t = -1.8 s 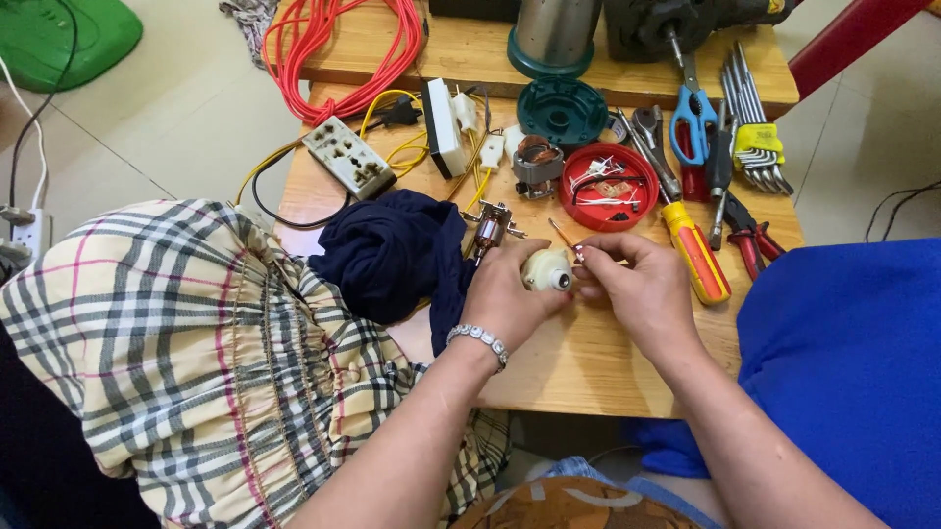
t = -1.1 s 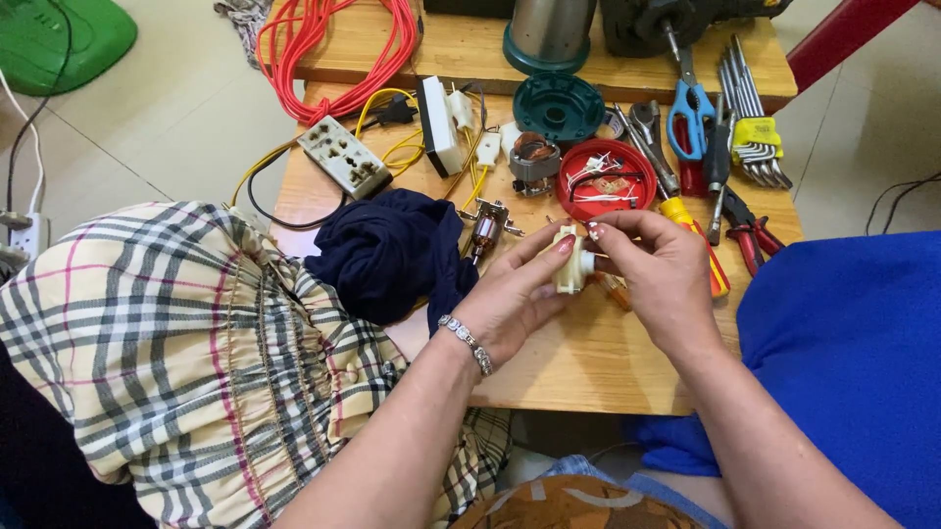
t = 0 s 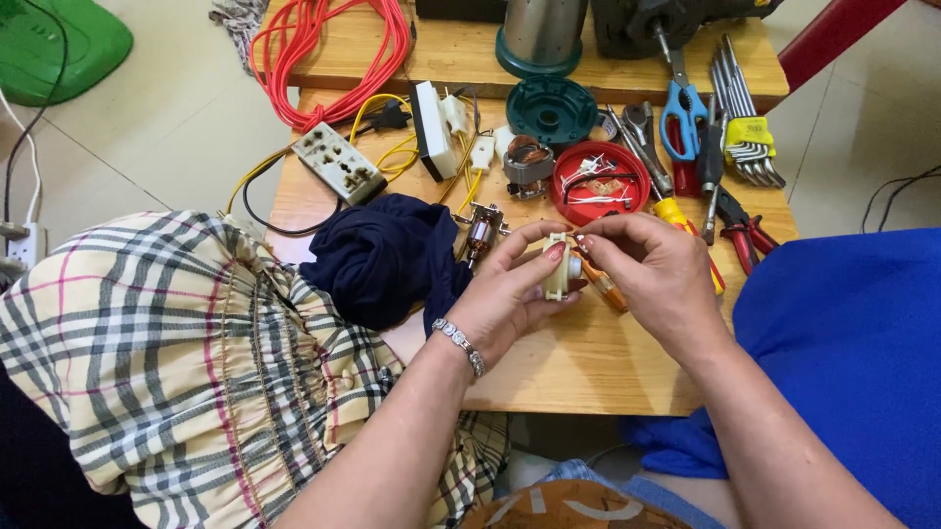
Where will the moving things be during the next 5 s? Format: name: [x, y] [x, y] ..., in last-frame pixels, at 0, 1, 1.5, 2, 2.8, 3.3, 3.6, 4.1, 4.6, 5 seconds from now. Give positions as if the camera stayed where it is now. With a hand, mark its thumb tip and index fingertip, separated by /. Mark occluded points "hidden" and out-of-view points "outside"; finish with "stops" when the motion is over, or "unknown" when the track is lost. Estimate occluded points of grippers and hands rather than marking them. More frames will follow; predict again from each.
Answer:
round cream plastic gear housing: [560, 267] [561, 266] [559, 263] [558, 262] [503, 239] [486, 244] [506, 254] [511, 271] [546, 280] [540, 279]
left hand: [561, 245]/[562, 222] [563, 247]/[563, 224] [557, 245]/[561, 222] [566, 249]/[564, 220] [472, 204]/[490, 202] [473, 211]/[476, 213] [503, 222]/[508, 225] [523, 239]/[522, 238] [571, 301]/[560, 251] [562, 256]/[571, 235]
right hand: [591, 247]/[588, 236] [588, 248]/[582, 239] [589, 246]/[583, 234] [589, 245]/[584, 234] [603, 255]/[601, 243] [558, 256]/[565, 236] [546, 249]/[543, 234] [547, 248]/[550, 242] [590, 234]/[596, 234] [584, 246]/[577, 250]

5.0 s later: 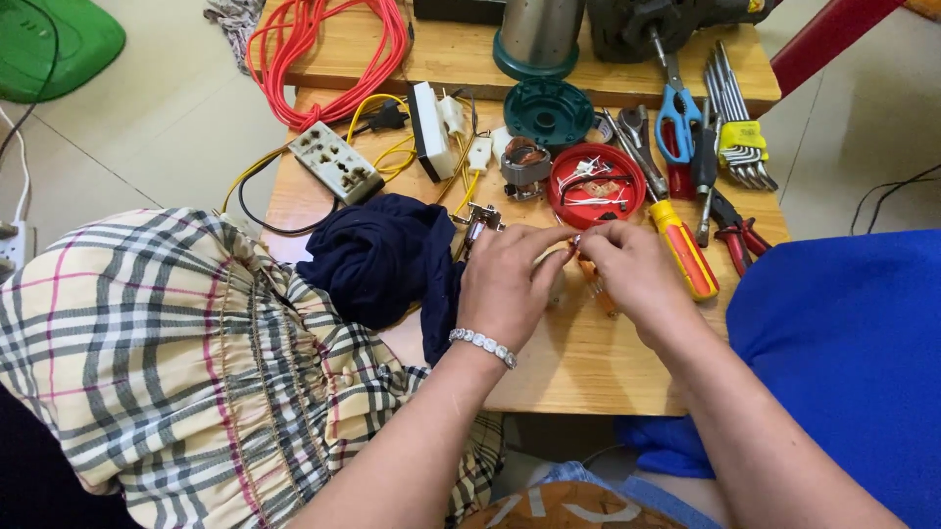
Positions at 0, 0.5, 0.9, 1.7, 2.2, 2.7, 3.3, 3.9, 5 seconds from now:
thin orange tester screwdriver: [593, 276] [585, 266] [580, 259] [580, 258] [581, 252] [587, 251] [581, 250] [579, 249] [601, 240]
tiny metal screw: hidden [556, 222] [537, 220] [502, 217] [505, 213] [511, 224] [506, 218] [505, 216] [536, 209]
left hand: [562, 257]/[570, 236] [551, 231]/[546, 223] [527, 219]/[522, 223] [494, 201]/[504, 207] [498, 203]/[504, 206] [505, 210]/[509, 216] [498, 204]/[507, 209] [495, 205]/[505, 206] [521, 227]/[527, 211]
right hand: [583, 248]/[576, 251] [573, 234]/[557, 231] [585, 279]/[599, 274] [583, 274]/[580, 247] [586, 267]/[584, 243] [601, 261]/[591, 244] [590, 262]/[585, 243] [586, 260]/[581, 242] [614, 240]/[617, 241]

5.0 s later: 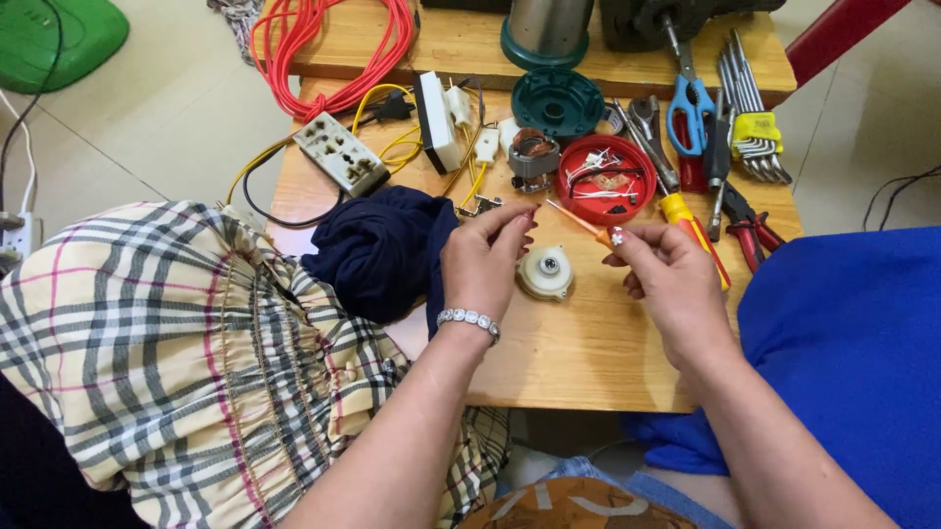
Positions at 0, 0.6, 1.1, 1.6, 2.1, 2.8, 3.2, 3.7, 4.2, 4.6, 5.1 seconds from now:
round cream plastic gear housing: [547, 272] [547, 272] [547, 272] [548, 274] [561, 263] stops
thin orange tester screwdriver: [604, 237] [615, 234] [644, 230] [595, 258] [612, 263] [599, 258] stops
tiny metal screw: [538, 206] hidden hidden hidden hidden [539, 238] hidden hidden hidden hidden [532, 247]
left hand: [523, 224]/[529, 208] [541, 252]/[550, 244] [563, 245]/[571, 235] [539, 248]/[544, 240] [535, 259]/[542, 251] [536, 245]/[541, 237] [539, 250]/[542, 244] [538, 244]/[542, 239] [537, 248]/[541, 244] [542, 245]/[543, 241] [530, 258]/[536, 245]
right hand: [618, 237]/[621, 238] [624, 239]/[635, 231] [660, 217]/[661, 215] [552, 293]/[578, 250] [584, 287]/[587, 252] [554, 284]/[567, 232] [554, 288]/[569, 234] [555, 288]/[570, 233] [554, 288]/[569, 234] [552, 286]/[569, 232] [560, 276]/[570, 234]

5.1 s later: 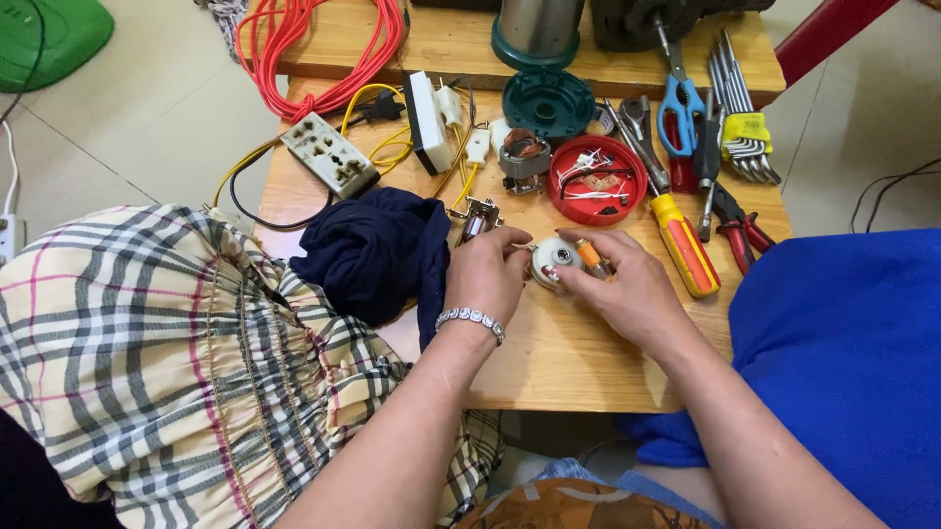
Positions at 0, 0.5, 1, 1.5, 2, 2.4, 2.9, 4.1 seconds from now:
left hand: [524, 257]/[530, 244] [524, 256]/[534, 242] [530, 256]/[537, 246] [532, 253]/[539, 247] [536, 241]/[534, 238] [549, 240]/[548, 246] [548, 245]/[552, 249] [549, 245]/[553, 252]
right hand: [554, 276]/[564, 234] [543, 294]/[559, 231] [550, 290]/[560, 228] [553, 280]/[562, 232] [580, 250]/[569, 226] [571, 251]/[570, 235] stops

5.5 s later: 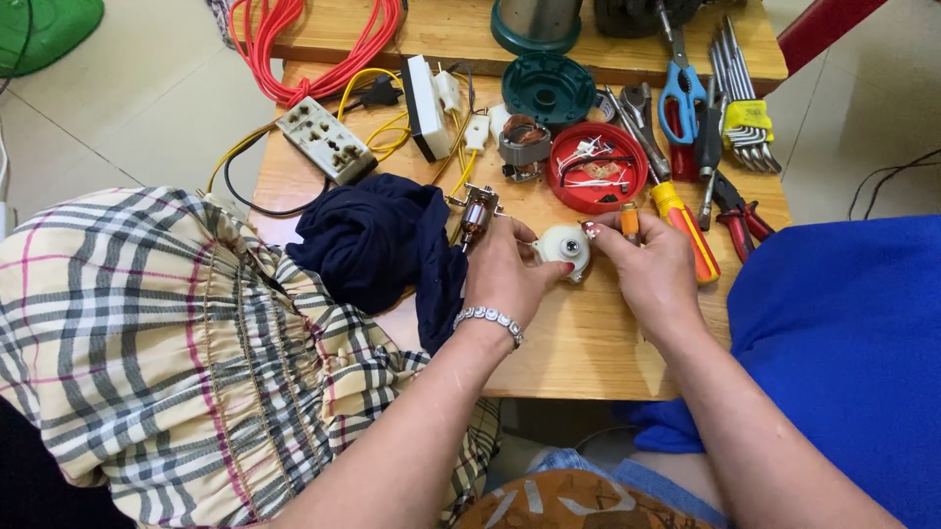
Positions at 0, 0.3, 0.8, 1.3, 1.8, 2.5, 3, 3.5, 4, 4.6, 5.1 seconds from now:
round cream plastic gear housing: [563, 250] [558, 239] [555, 233] [555, 233] [551, 229] [558, 231] [565, 235] stops
thin orange tester screwdriver: [631, 231] [627, 230] [622, 224] [619, 225] [617, 226] [620, 226] [611, 229] [606, 234] [618, 228] [609, 226] [612, 221]
left hand: [568, 274]/[528, 242] [566, 248]/[542, 222] [561, 245]/[547, 210] [559, 243]/[548, 209] [560, 245]/[551, 209] [564, 247]/[558, 213] [578, 252]/[562, 224] [578, 252]/[561, 224] [572, 256]/[556, 220] [571, 255]/[564, 205] [574, 258]/[570, 204]

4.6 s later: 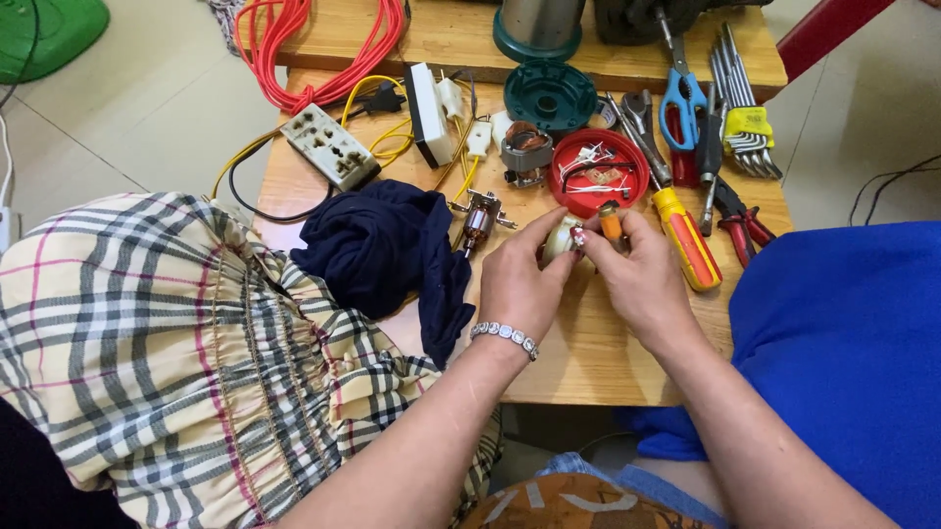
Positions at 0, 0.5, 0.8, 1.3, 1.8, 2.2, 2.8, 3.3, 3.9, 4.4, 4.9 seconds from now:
round cream plastic gear housing: [563, 240] [568, 242] [569, 240] [560, 239] [546, 237] [544, 230] [543, 228] [543, 228] [531, 219] stops
thin orange tester screwdriver: [612, 229] [615, 225] [623, 230] [631, 218] [665, 214] [622, 216] [617, 236] [617, 237] [607, 237] [605, 244] [594, 250]
left hand: [573, 259]/[566, 208] [576, 262]/[572, 208] [575, 261]/[577, 209] [564, 251]/[559, 204] [545, 224]/[537, 203] [542, 221]/[541, 201] [537, 216]/[534, 196] [538, 218]/[533, 196] [529, 218]/[520, 191] stops
right hand: [583, 239]/[588, 229] [590, 232]/[599, 226] [593, 231]/[591, 244] [602, 220]/[601, 222] [683, 183]/[660, 197] [623, 220]/[628, 207] [634, 234]/[624, 227] [636, 232]/[624, 227] [603, 242]/[612, 229] [621, 230]/[617, 233] [619, 257]/[601, 243]

